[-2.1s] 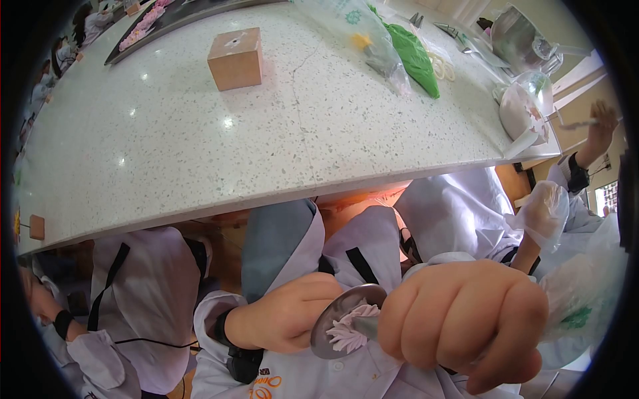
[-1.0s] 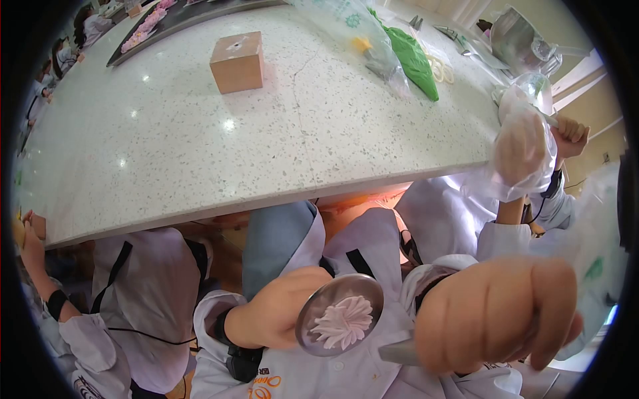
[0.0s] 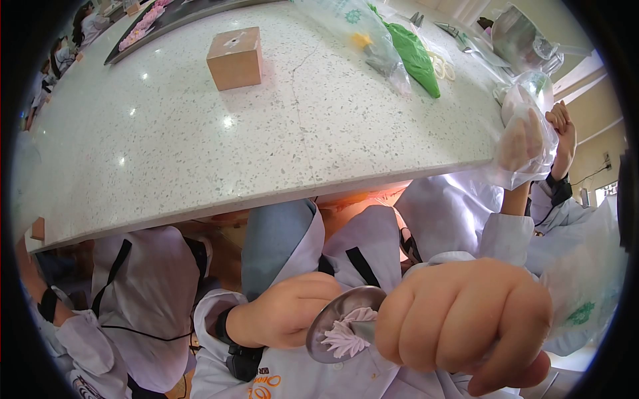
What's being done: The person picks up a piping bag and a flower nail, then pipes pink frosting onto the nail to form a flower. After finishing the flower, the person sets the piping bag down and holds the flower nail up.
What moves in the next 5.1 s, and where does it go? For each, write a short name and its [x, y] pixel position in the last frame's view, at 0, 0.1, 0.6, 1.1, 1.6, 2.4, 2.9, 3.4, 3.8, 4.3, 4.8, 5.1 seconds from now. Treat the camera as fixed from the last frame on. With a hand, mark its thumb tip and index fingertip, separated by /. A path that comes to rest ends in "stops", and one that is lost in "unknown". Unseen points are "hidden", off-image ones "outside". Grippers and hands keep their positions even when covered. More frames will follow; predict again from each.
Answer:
metal flower nail with pink frosting flower: [344, 325] [344, 325] [345, 327] [346, 326] [346, 327] [240, 308] [164, 269] [109, 268] [99, 266] [104, 264] [93, 276] [58, 265]
clear piping bag of pink frosting: [564, 307] [566, 308] [568, 313] [576, 309] [580, 309] [587, 273] [479, 128] [431, 51] [436, 48] [452, 67] [458, 65] [458, 65]
left hand: [334, 330]/[348, 312] [335, 330]/[349, 312] [336, 332]/[348, 315] [331, 325]/[347, 315] [329, 327]/[344, 317] [221, 303]/[245, 275] [145, 269]/[156, 251] [108, 266]/[99, 254] [99, 268]/[87, 259] [103, 265]/[95, 256] [94, 274]/[85, 266] [60, 266]/[51, 259]
right hand: [555, 364]/[477, 381] [555, 365]/[480, 382] [553, 368]/[483, 381] [562, 364]/[487, 380] [573, 353]/[493, 377] [564, 368]/[508, 397] [438, 230]/[377, 173] [403, 92]/[382, 90] [427, 89]/[398, 92] [436, 92]/[408, 91] stops

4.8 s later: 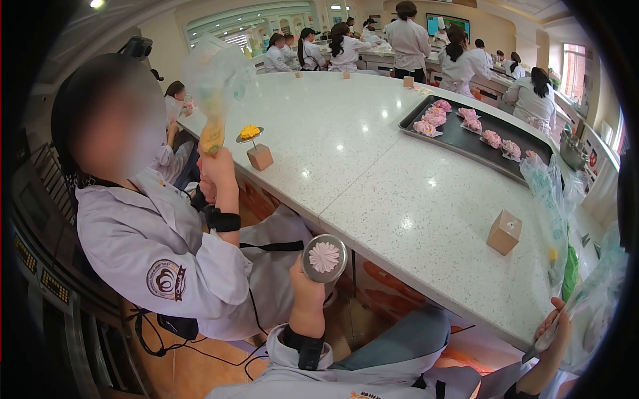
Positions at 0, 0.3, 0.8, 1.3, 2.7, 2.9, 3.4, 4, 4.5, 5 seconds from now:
metal flower nail with pink frosting flower: [323, 258] [296, 218] [292, 183] [294, 184] [312, 254] [317, 253] [325, 256] [336, 254] [340, 258] [349, 258]
clear piping bag of pink frosting: [581, 295] [581, 296] [581, 298] [579, 298] [569, 316] stops
left hand: [326, 258]/[323, 246] [298, 221]/[293, 207] [297, 188]/[290, 179] [299, 189]/[292, 181] [318, 258]/[307, 238] [323, 262]/[313, 241] [329, 261]/[323, 246] [340, 261]/[337, 245] [348, 263]/[345, 246] [356, 264]/[352, 247]

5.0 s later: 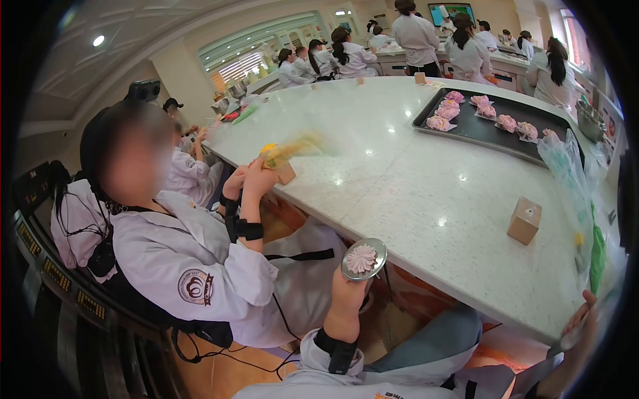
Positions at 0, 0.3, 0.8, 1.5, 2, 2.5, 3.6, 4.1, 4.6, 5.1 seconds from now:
metal flower nail with pink frosting flower: [363, 259] [365, 257] [368, 256] [355, 256] [359, 257] [355, 252] [364, 264] [376, 269] [373, 264] [374, 263]
left hand: [371, 265]/[367, 248] [372, 263]/[368, 247] [374, 263]/[370, 247] [362, 260]/[358, 247] [366, 263]/[362, 248] [355, 256]/[352, 242] [366, 269]/[364, 253] [378, 273]/[377, 255] [378, 274]/[374, 255] [374, 268]/[374, 252]
right hand: [592, 305]/[588, 291] [592, 305]/[589, 290] [593, 304]/[589, 289] [592, 306]/[588, 290] [587, 317]/[594, 286] [589, 316]/[593, 287] stops

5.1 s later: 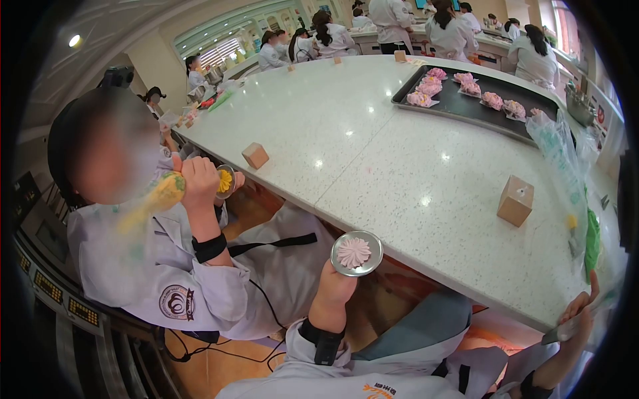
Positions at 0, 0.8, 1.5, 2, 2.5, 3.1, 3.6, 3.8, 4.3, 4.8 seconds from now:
metal flower nail with pink frosting flower: [356, 253] [360, 256] [359, 257] [360, 258] [360, 258] [360, 258] [386, 285] [431, 313] [464, 378] [468, 379]
left hand: [358, 259]/[356, 241] [361, 262]/[359, 244] [362, 264]/[359, 244] [361, 263]/[360, 245] [361, 263]/[360, 245] [361, 262]/[361, 245] [380, 292]/[389, 266] [422, 307]/[440, 295] [454, 380]/[481, 365] [460, 389]/[480, 377]

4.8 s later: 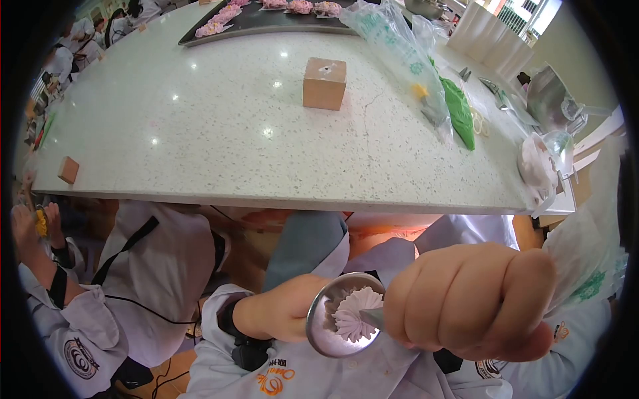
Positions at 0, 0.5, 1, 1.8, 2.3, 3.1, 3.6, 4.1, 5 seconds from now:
metal flower nail with pink frosting flower: [346, 314] [348, 313] [348, 314] [345, 317] [275, 263] [227, 262] [208, 253] [218, 259] [215, 257]
clear piping bag of pink frosting: [571, 279] [568, 284] [576, 276] [579, 288] [577, 260] [496, 303] [516, 316] [515, 328] [522, 306]
left hand: [343, 332]/[364, 305] [340, 325]/[363, 302] [342, 326]/[362, 306] [339, 328]/[360, 306] [268, 256]/[295, 231] [215, 268]/[228, 239] [201, 261]/[208, 228] [215, 269]/[220, 234] [213, 265]/[219, 234]
right hand: [556, 341]/[495, 342] [556, 333]/[489, 341] [569, 310]/[503, 328] [567, 316]/[510, 329] [563, 313]/[525, 332] [446, 288]/[419, 287] [494, 321]/[435, 332] [471, 322]/[458, 306] [497, 310]/[464, 309]

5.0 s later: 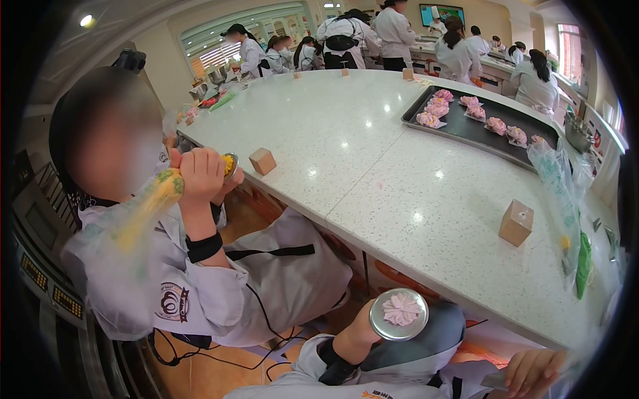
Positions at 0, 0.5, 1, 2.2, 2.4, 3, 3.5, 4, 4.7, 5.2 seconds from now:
metal flower nail with pink frosting flower: [398, 314] [394, 309] [398, 307] [398, 309] [398, 309] [398, 310] [398, 312] [413, 328] [461, 386] [459, 390]
clear piping bag of pink frosting: hidden [573, 333] [571, 315] [571, 312] [571, 313] [571, 313] [571, 312] [579, 313] [580, 349] hidden
right hand: [559, 376]/[549, 372] [565, 327]/[562, 319] [563, 308]/[558, 304] [560, 308]/[557, 305] [561, 307]/[557, 303] [560, 308]/[556, 304] [560, 308]/[556, 303] [572, 320]/[559, 321] [554, 383]/[554, 376] unknown

